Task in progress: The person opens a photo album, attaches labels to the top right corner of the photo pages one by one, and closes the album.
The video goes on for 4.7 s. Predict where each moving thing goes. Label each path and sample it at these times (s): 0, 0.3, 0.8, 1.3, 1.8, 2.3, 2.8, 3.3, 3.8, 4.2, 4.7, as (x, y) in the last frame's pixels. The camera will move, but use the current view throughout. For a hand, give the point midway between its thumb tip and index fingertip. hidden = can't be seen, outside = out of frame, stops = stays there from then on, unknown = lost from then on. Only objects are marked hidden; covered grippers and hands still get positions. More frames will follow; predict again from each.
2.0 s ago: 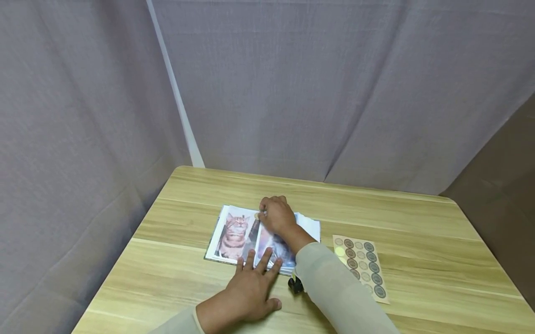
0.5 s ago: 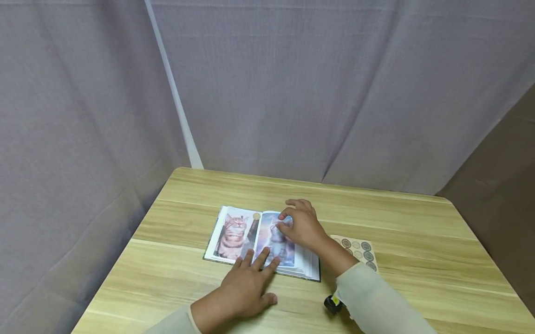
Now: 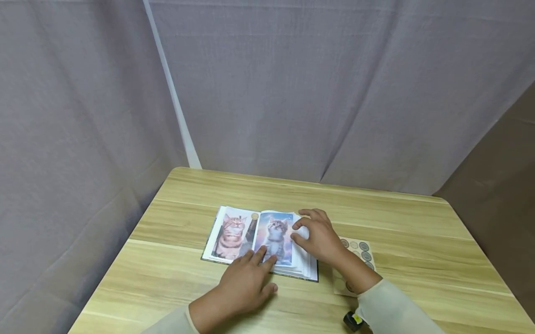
sheet of round stickers: (359, 254) (359, 254) (359, 254) (359, 254) (359, 254) (359, 254) (359, 254) (359, 254) (359, 254) (353, 269) (355, 270)
left hand: (285, 269) (289, 271) (311, 292) (318, 293) (324, 289) (327, 287) (335, 284) (341, 278) (343, 270) (342, 263) (343, 253)
right hand: (301, 232) (309, 234) (319, 242) (333, 252) (350, 259) (360, 263) (364, 269) (365, 271) (364, 272) stops

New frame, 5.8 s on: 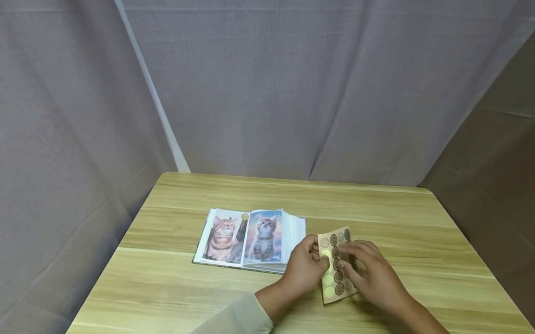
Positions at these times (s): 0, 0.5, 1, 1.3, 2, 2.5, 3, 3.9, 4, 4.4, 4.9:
round tan sticker: (324, 242) (330, 245) (331, 246) (330, 246) (331, 246) (332, 247) (331, 246) (332, 247) (332, 247) (335, 248) (338, 250)
right hand: (348, 256) (344, 246) (345, 247) (345, 246) (346, 245) (348, 247) (348, 250) (349, 250) stops

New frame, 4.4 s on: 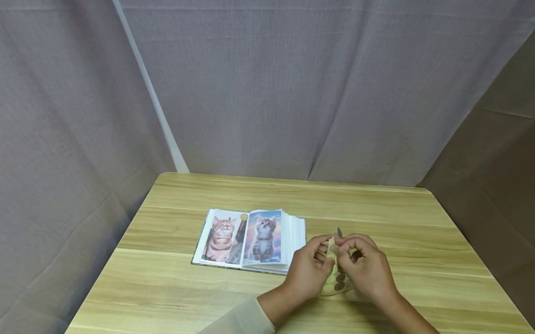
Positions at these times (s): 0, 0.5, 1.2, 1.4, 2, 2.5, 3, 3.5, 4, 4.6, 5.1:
sheet of round stickers: (336, 272) (335, 269) (330, 264) (329, 263) (332, 260) stops
round tan sticker: (334, 249) (337, 250) (336, 252) (334, 253) (336, 255) (338, 255) (337, 250) (335, 250) (333, 249) (325, 239) (317, 230)
left hand: (341, 247) (336, 247) (331, 243) (331, 243) (333, 249) (338, 259) (332, 273) (301, 263) (290, 273) (291, 280) unknown
right hand: (351, 252) (353, 251) (350, 254) (347, 253) (350, 254) (351, 254) (350, 248) (348, 250) (346, 249) (338, 238) (330, 231)

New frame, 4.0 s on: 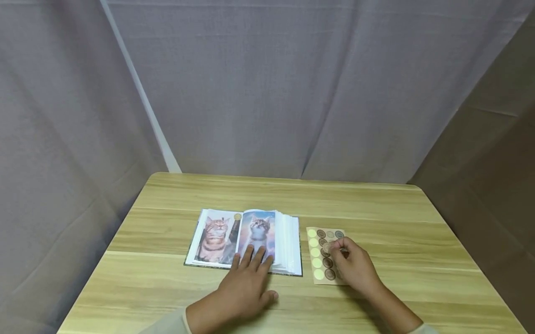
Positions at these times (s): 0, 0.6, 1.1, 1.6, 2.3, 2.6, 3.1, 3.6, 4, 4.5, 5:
round tan sticker: (326, 247) (318, 237) (310, 229) (303, 224) (293, 219) (289, 218) (285, 216) (282, 215) (279, 214) (275, 214) (272, 215)
right hand: (339, 247) (331, 237) (323, 229) (315, 224) (307, 219) (302, 217) (299, 215) (295, 213) (292, 212) (288, 212) (286, 212)

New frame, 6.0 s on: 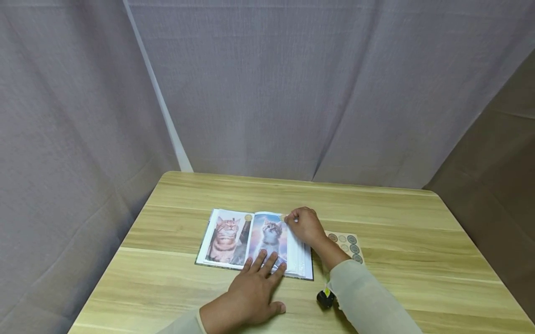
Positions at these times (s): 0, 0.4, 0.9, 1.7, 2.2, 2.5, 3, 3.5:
right hand: (296, 219) (297, 217) (292, 219) (294, 233) (301, 247) (306, 250) (318, 259) (321, 267)

